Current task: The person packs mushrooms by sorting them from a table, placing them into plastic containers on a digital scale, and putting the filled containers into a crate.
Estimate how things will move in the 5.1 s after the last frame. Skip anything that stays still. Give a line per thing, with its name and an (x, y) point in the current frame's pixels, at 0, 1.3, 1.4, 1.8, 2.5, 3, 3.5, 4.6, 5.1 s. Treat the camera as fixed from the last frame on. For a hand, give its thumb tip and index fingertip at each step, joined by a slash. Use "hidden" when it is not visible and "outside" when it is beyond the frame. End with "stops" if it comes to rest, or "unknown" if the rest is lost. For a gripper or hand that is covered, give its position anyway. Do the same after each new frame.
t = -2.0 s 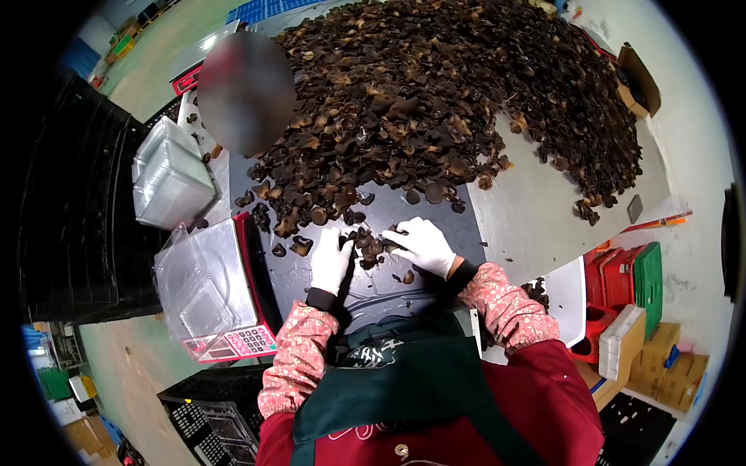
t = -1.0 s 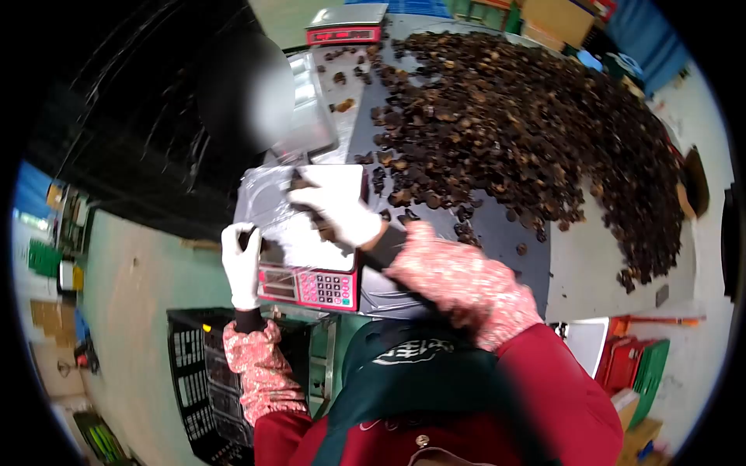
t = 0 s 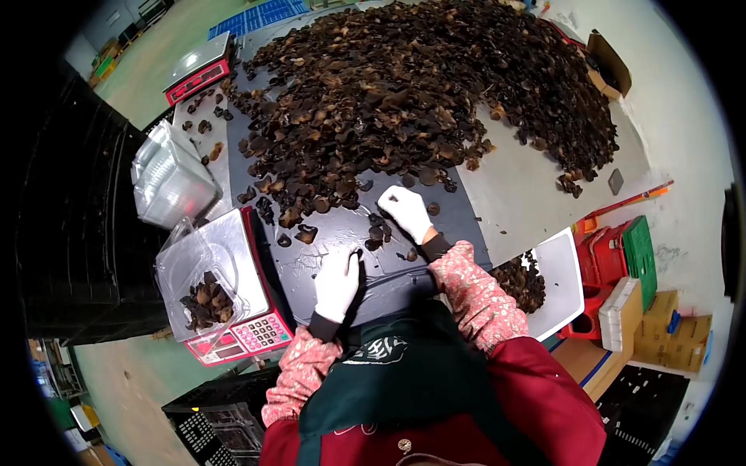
handful of dark mushrooms: (377, 233) (377, 231) (377, 227) (359, 244) (291, 225) (261, 238) (189, 309) hidden hidden
handful of dark mushrooms: hidden hidden hidden hidden (300, 177) (350, 187) (324, 192) (189, 306) hidden
left hand: (357, 255)/(354, 244) (378, 237)/(366, 210) (384, 237)/(379, 212) (355, 242)/(355, 237) (294, 224)/(282, 210) (265, 245)/(252, 233) (189, 324)/(175, 304) (183, 329)/(152, 317) (199, 321)/(160, 297)
right hand: (387, 200)/(388, 203) (488, 265)/(491, 254) (454, 258)/(456, 242) (405, 252)/(401, 248) (292, 200)/(272, 174) (349, 184)/(347, 174) (323, 166)/(310, 168) (196, 299)/(174, 286) (188, 295)/(167, 291)

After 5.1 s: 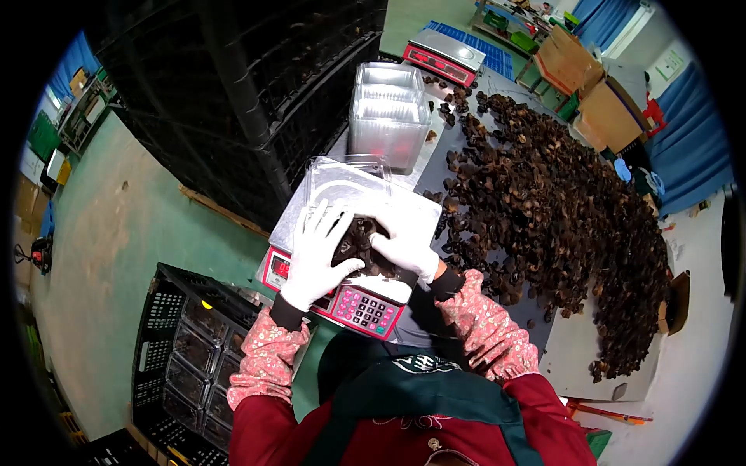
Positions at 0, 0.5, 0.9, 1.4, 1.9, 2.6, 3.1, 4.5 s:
left hand: (356, 261)/(344, 206) (342, 247)/(339, 218) (345, 253)/(357, 219) (366, 272)/(373, 237) (459, 335)/(468, 315) (443, 341)/(444, 330) (392, 337)/(396, 327) (305, 308)/(306, 295)
right hand: (373, 233)/(355, 210) (393, 231)/(377, 213) (403, 246)/(390, 218) (396, 269)/(400, 263) (454, 273)/(462, 248) (484, 290)/(488, 270) (353, 256)/(342, 240) (391, 264)/(384, 236)

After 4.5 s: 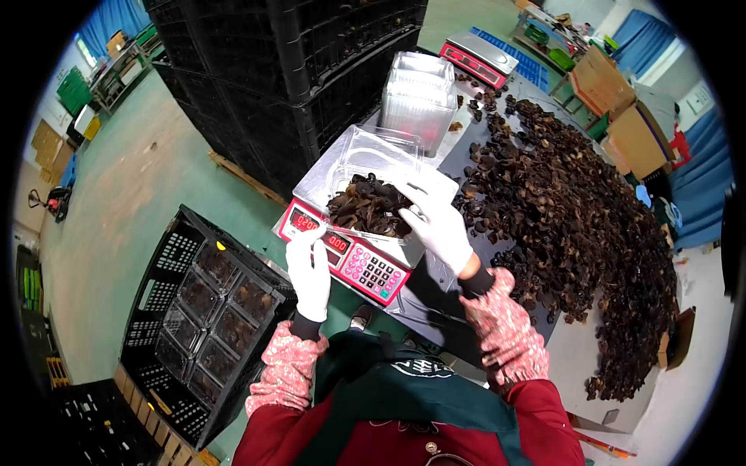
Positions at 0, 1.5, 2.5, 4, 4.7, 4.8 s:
left hand: (319, 243)/(322, 232) (442, 282)/(443, 273) (455, 305)/(452, 286) (270, 265)/(284, 262) (304, 212)/(317, 206) (318, 214)/(331, 210)
right hand: (405, 214)/(402, 186) (484, 251)/(480, 241) (483, 285)/(482, 272) (501, 240)/(500, 232) (424, 141)/(428, 142) (441, 132)/(425, 136)

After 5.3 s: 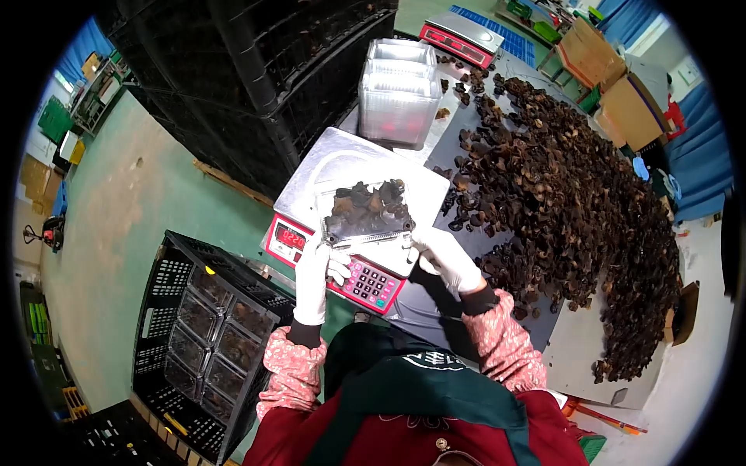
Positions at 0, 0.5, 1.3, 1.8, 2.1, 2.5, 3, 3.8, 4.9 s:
clear plastic clamshell container: (367, 212) (366, 218) (225, 335) (200, 285) hidden hidden hidden hidden hidden
clear plastic clamshell container: hidden hidden hidden hidden hidden (394, 106) (375, 48) (351, 187) (351, 187)
handful of dark mushrooms: hidden hidden hidden hidden hidden hidden (497, 257) (483, 254) (344, 195)
left hand: (321, 242)/(328, 227) (273, 301)/(275, 284) (218, 359)/(220, 350) (199, 290)/(188, 299) (232, 197)/(231, 182) (409, 109)/(409, 106) (380, 63)/(378, 63) (458, 266)/(468, 247) (328, 201)/(333, 179)
right hand: (416, 235)/(410, 247) (482, 256)/(466, 264) (315, 310)/(303, 301) (359, 283)/(351, 278) (478, 282)/(471, 279) (490, 312)/(493, 307) (532, 267)/(541, 258) (479, 270)/(480, 263) (343, 201)/(348, 196)

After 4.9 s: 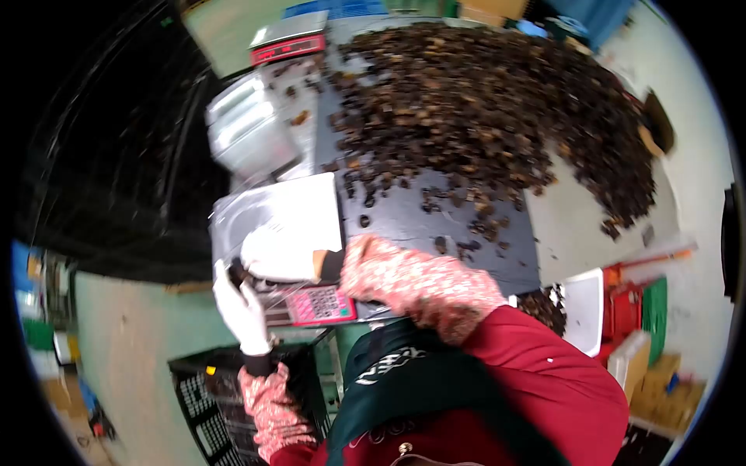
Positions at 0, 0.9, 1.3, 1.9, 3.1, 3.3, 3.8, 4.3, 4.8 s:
left hand: (239, 290)/(224, 268) (445, 241)/(447, 234) (462, 227)/(461, 211) (409, 207)/(408, 185) (423, 242)/(416, 233) (381, 261)/(371, 247) (251, 296)/(217, 270) (260, 290)/(222, 264) (262, 287)/(224, 260)
right hand: (250, 280)/(251, 270) (468, 206)/(472, 204) (554, 277)/(554, 275) (449, 212)/(465, 178) (465, 187)/(463, 186) (427, 187)/(421, 188) (230, 265)/(226, 253) (238, 256)/(228, 250) (270, 269)/(251, 250)

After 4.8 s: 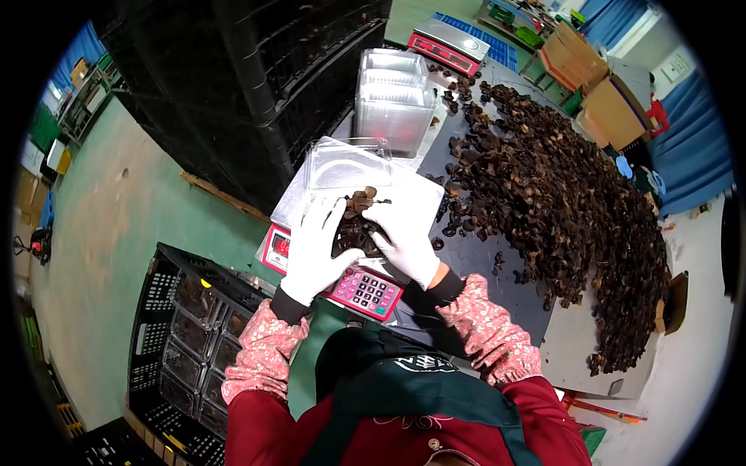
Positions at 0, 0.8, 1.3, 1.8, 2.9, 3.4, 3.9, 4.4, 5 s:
clear plastic clamshell container: (350, 212) (355, 210) (355, 210) (355, 210) (370, 228) (369, 227) (322, 273) (186, 336) hidden
left hand: (353, 249)/(340, 201) (300, 228)/(301, 204) (395, 323)/(401, 315) (253, 293)/(262, 279) (329, 255)/(330, 236) (295, 344)/(303, 333) (308, 301)/(289, 289) (170, 343)/(170, 345) (381, 126)/(384, 118)
right hand: (370, 239)/(368, 211) (500, 272)/(495, 266) (522, 287)/(519, 281) (436, 191)/(435, 182) (422, 250)/(410, 258) (502, 254)/(490, 257) (338, 255)/(337, 241) (386, 286)/(374, 284) (477, 308)/(469, 303)

